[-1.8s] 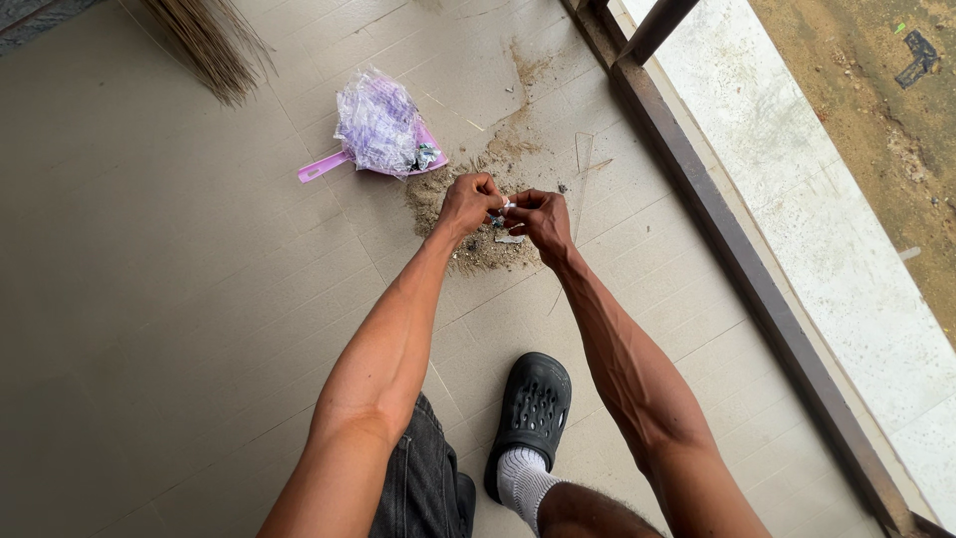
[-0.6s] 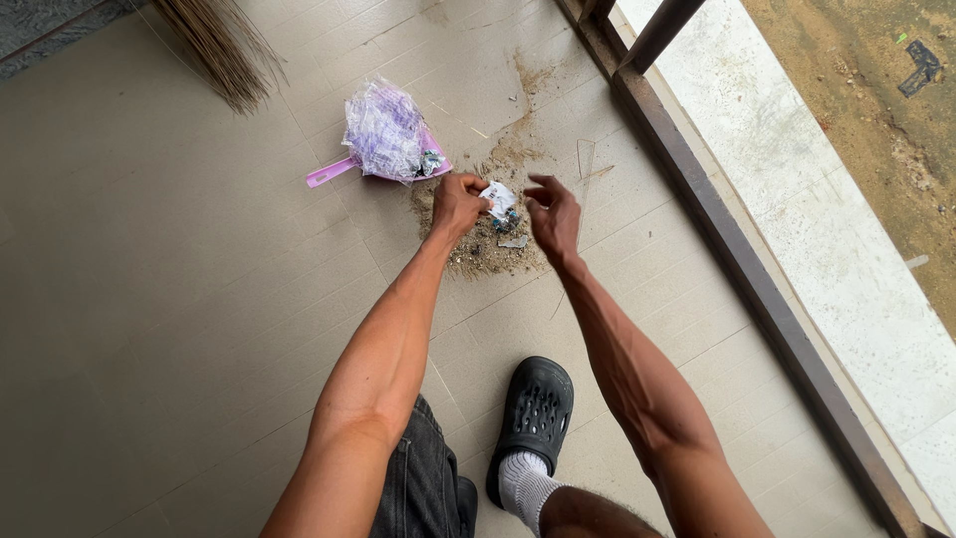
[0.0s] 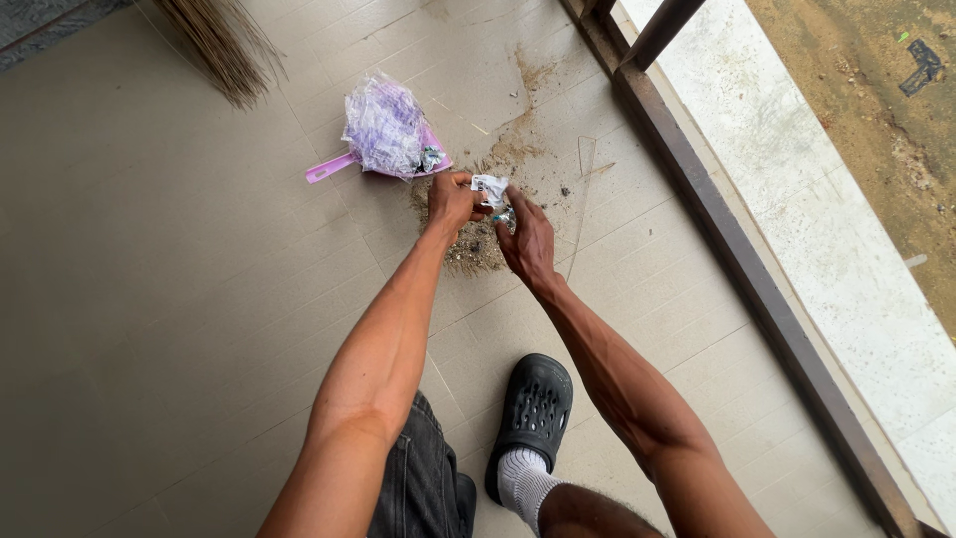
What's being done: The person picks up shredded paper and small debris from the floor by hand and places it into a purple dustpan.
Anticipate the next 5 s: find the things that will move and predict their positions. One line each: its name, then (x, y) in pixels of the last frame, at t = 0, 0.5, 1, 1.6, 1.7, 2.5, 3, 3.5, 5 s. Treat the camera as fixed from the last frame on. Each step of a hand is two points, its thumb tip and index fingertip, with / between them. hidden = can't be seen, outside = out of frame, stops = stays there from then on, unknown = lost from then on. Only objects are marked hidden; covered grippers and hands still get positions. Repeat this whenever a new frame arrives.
black and white crumpled wrapper: (490, 190) (505, 198) (491, 197) (482, 200) (478, 198) (429, 173) (410, 169) (409, 170) (427, 160)
left hand: (483, 196)/(482, 180) (491, 198)/(497, 185) (480, 189)/(478, 188) (470, 197)/(473, 193) (468, 196)/(469, 192) (397, 194)/(403, 189) (375, 203)/(381, 196) (380, 198)/(387, 195) (470, 205)/(472, 195)
right hand: (500, 226)/(512, 186) (513, 198)/(508, 206) (510, 213)/(513, 195) (486, 201)/(489, 196) (484, 203)/(483, 200) (434, 172)/(433, 170) (416, 165)/(415, 165) (421, 172)/(419, 160) (518, 210)/(517, 199)

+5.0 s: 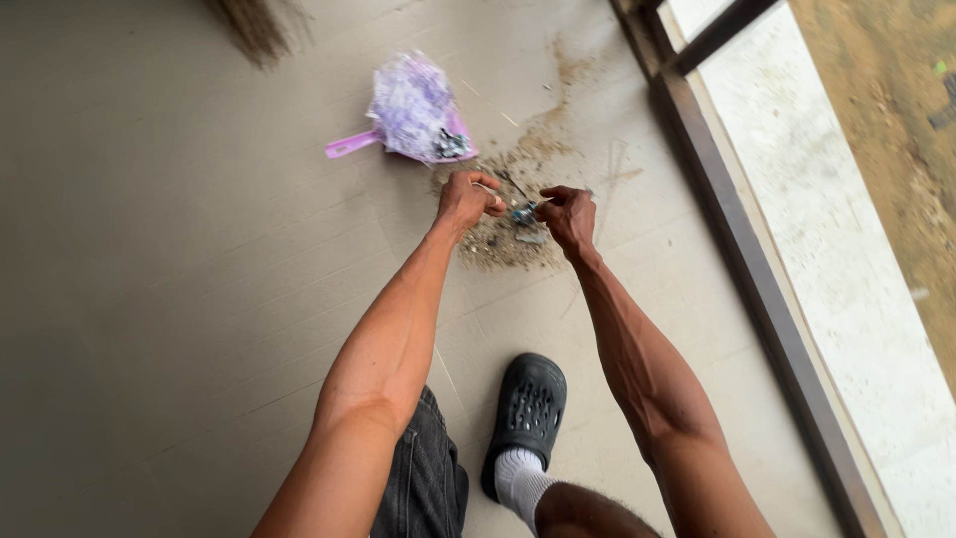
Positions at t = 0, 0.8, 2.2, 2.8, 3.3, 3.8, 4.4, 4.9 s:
blue and silver foil wrapper: (521, 215) (525, 212) (531, 205) (527, 197) (527, 193) (537, 193) (531, 193) (533, 209)
left hand: (497, 196)/(498, 185) (513, 197)/(520, 193) (528, 200)/(528, 198) (522, 190)/(521, 191) (519, 188)/(518, 189) (516, 188)/(519, 177) (523, 197)/(522, 198) (527, 204)/(528, 191)
right hand: (544, 205)/(543, 193) (538, 232)/(529, 216) (537, 207)/(536, 206) (532, 216)/(531, 208) (541, 220)/(544, 203) (550, 197)/(542, 197) (542, 198)/(542, 178) (542, 203)/(541, 203)

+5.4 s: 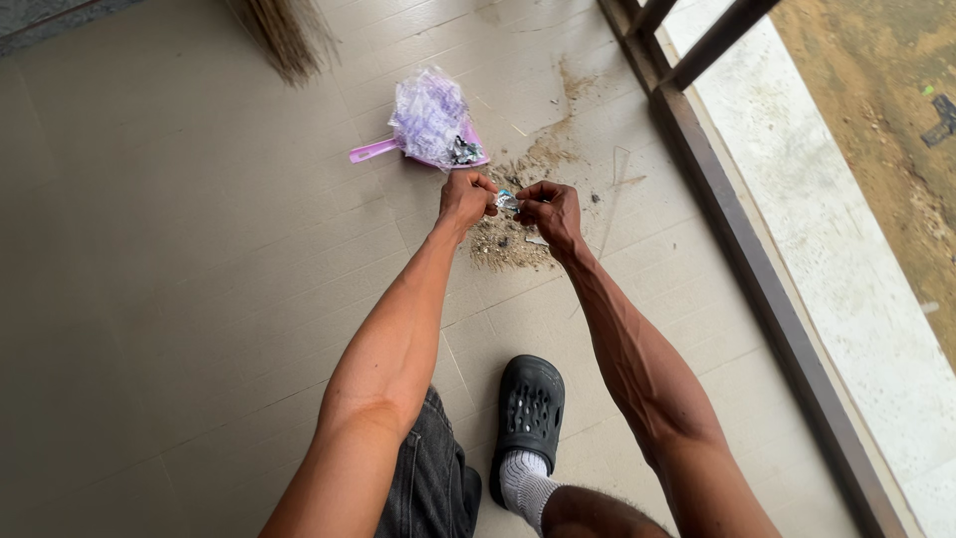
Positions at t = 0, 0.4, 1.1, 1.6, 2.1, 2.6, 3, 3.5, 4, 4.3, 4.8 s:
blue and silver foil wrapper: (508, 202) (460, 173) (438, 145) stops
small dark wrapper scrap: hidden hidden hidden (537, 215) (537, 215) (537, 215) (537, 215) (542, 207) (531, 212) (524, 213) (493, 201)
left hand: (493, 196)/(495, 194) (435, 194)/(444, 190) (409, 194)/(415, 187) (414, 195)/(419, 188) (482, 204)/(488, 187) (525, 219)/(529, 217) (520, 216)/(526, 211) (504, 205)/(511, 198) (535, 205)/(532, 209) (525, 208)/(524, 208) (480, 201)/(481, 199)
right hand: (522, 202)/(519, 198) (471, 187)/(469, 171) (442, 173)/(436, 162) (454, 180)/(450, 169) (500, 222)/(486, 204) (573, 247)/(574, 235) (562, 240)/(558, 230) (552, 207)/(546, 206) (537, 213)/(538, 206) (532, 211)/(531, 206) (497, 199)/(495, 192)

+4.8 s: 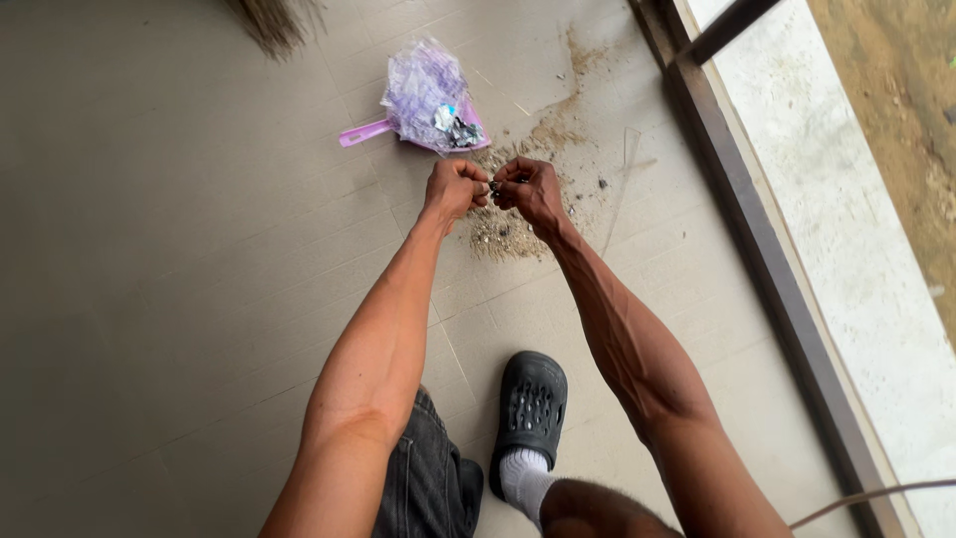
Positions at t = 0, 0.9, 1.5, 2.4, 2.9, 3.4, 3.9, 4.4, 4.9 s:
small dark wrapper scrap: (496, 187) (416, 118) (418, 108) (429, 100) stops
bunch of small dark debris bits: hidden hidden hidden (525, 221) (525, 226) (496, 233) (518, 177) (512, 179) (552, 185)
left hand: (483, 187)/(483, 185) (411, 169)/(419, 167) (405, 172)/(412, 171) (493, 201)/(503, 196) (490, 203)/(500, 198) (478, 201)/(487, 196) (476, 193)/(484, 188) (472, 192)/(478, 184) (492, 190)/(500, 186)
right hand: (500, 187)/(498, 179) (438, 127)/(423, 111) (438, 124)/(428, 108) (537, 219)/(543, 208) (528, 222)/(523, 223) (495, 234)/(492, 231) (525, 175)/(520, 173) (521, 172)/(512, 174) (508, 211)/(507, 217)

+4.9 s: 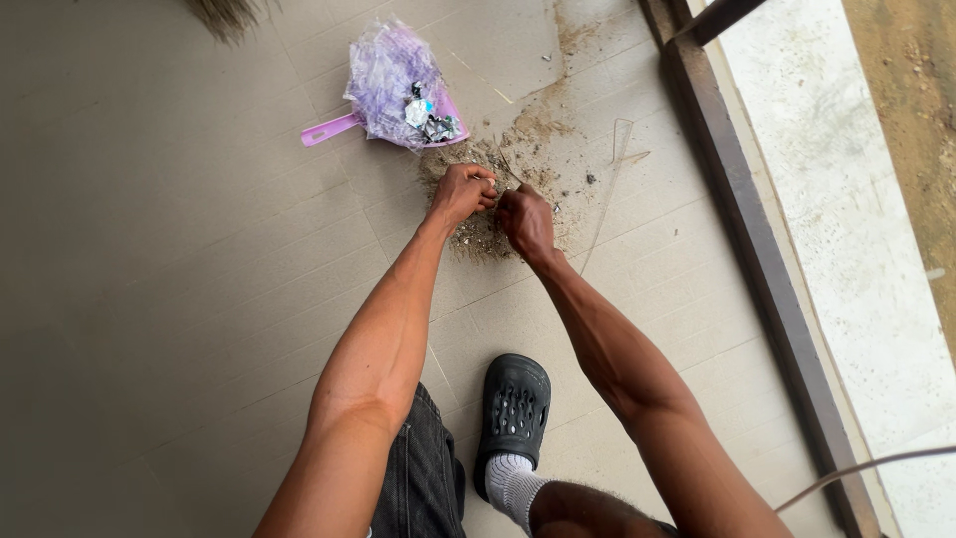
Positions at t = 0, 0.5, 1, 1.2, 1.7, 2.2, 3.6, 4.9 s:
blue and silver foil wrapper: (418, 112) (418, 112) (418, 112) (418, 112) (418, 112) (418, 112) (418, 112) (476, 155)
flat gray strip: (525, 225) (525, 225) (525, 225) (525, 225) (520, 213) (515, 201) (394, 117) (408, 112)
bunch of small dark debris bits: (548, 174) (590, 180) (553, 199) (532, 225) hidden hidden (412, 117) (429, 118)
left hand: (486, 182)/(495, 177) (517, 181)/(524, 177) (516, 182)/(523, 176) (515, 181)/(522, 174) (505, 182)/(512, 177) (486, 182)/(494, 179) (386, 156)/(395, 154) (417, 160)/(425, 160)
right hand: (503, 203)/(502, 208) (597, 186)/(593, 176) (563, 194)/(556, 198) (535, 219)/(538, 216) (529, 229)/(534, 231) (532, 204)/(530, 197) (421, 117)/(416, 103) (498, 180)/(474, 167)

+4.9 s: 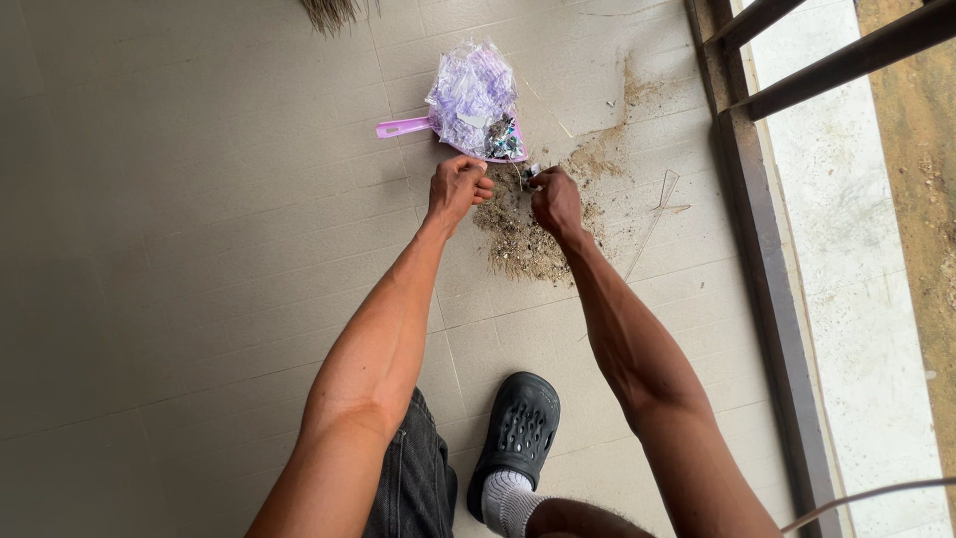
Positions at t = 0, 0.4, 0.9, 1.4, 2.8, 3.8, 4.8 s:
blue and silver foil wrapper: (532, 173) (508, 142) (505, 143) (516, 133) (516, 133) (516, 133) hidden
thin broom bristles: (665, 205) (665, 205) (665, 205) (665, 205) (552, 183) (519, 187) (507, 112)
left hand: (481, 165)/(487, 168) (478, 163)/(485, 164) (475, 162)/(480, 163) (522, 195)/(521, 194) (560, 180)/(556, 168) (508, 160)/(528, 162) (426, 128)/(429, 134)
right hand: (549, 201)/(527, 184) (516, 148)/(504, 132) (516, 148)/(505, 128) (560, 195)/(560, 180) (581, 206)/(580, 204) (530, 196)/(529, 191) (491, 131)/(492, 115)

